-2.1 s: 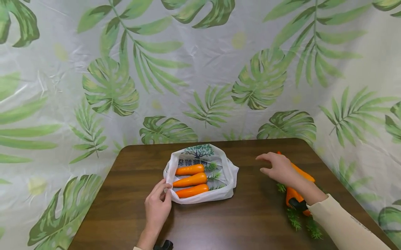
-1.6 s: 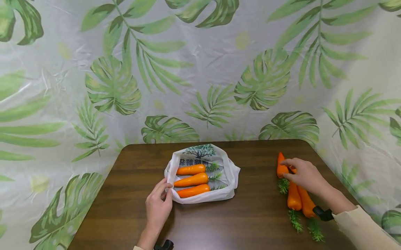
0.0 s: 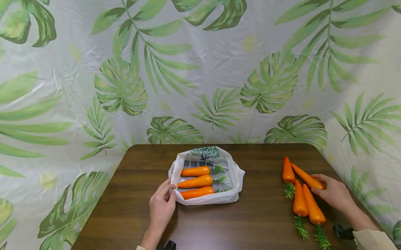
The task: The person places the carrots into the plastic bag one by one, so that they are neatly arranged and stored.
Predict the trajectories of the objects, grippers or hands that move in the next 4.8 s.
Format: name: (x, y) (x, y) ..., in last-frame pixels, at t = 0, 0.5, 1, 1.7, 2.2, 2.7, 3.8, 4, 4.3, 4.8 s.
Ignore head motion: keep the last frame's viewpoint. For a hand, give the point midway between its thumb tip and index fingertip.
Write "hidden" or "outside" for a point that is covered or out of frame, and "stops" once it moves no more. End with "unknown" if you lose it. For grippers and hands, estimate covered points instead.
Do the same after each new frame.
slender orange toy carrot: (309, 178) (310, 178) (308, 175) (297, 170) (283, 169) (272, 168) (242, 162) (238, 160) (230, 159) (217, 158)
right hand: (312, 182) (314, 182) (312, 178) (302, 175) (290, 173) (278, 172) (251, 165) (246, 164) (238, 162) (226, 160)

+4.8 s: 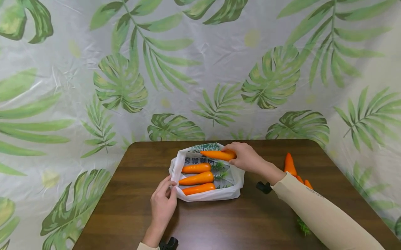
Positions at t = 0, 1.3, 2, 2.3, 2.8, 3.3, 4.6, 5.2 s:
slender orange toy carrot: (219, 155) (196, 159) stops
right hand: (227, 157) (206, 158) (206, 156) (208, 154) (215, 149) (226, 147) (281, 160) (288, 166)

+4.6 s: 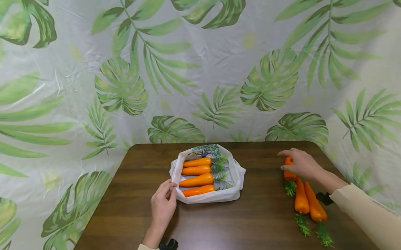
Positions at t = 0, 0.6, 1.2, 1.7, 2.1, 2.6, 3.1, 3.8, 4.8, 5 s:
red-orange toy carrot: (289, 169) (289, 167) (287, 167) (284, 164) (282, 162) (283, 158) (281, 155) (272, 151) (250, 148) (245, 146)
right hand: (280, 161) (287, 168) (285, 170) (282, 171) (284, 167) (287, 158) (287, 155) (277, 151) (258, 147) (253, 146)

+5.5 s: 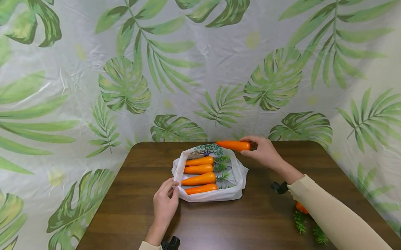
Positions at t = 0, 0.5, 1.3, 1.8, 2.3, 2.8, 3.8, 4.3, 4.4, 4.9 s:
red-orange toy carrot: (235, 146) (218, 152) (203, 159) (199, 161) stops
right hand: (242, 146) (228, 151) (212, 157) (207, 158) (204, 159) (207, 154) (222, 152) (233, 153) (236, 154) (252, 159)

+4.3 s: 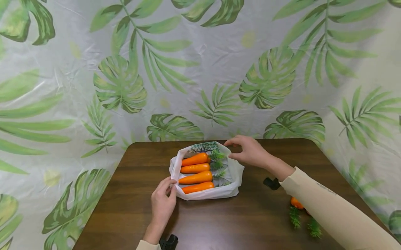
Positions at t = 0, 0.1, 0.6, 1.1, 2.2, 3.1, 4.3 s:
plump orange toy carrot: (296, 203) (296, 203) (296, 203) (296, 203) (299, 193) (285, 186) (284, 180)
right hand: (229, 151) (232, 152) (247, 157) (264, 170) (293, 193) (278, 189) (285, 181)

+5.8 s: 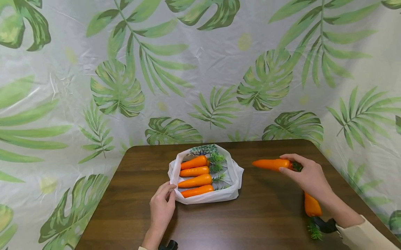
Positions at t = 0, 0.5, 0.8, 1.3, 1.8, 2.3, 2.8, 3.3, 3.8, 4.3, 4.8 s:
plump orange toy carrot: (273, 165) (261, 162) (252, 161) (235, 163) (220, 164) (206, 169) (196, 171) (194, 172) stops
right hand: (281, 162) (269, 160) (260, 158) (244, 160) (229, 161) (215, 164) (206, 165) (202, 166) (200, 170) (208, 166) (223, 168)

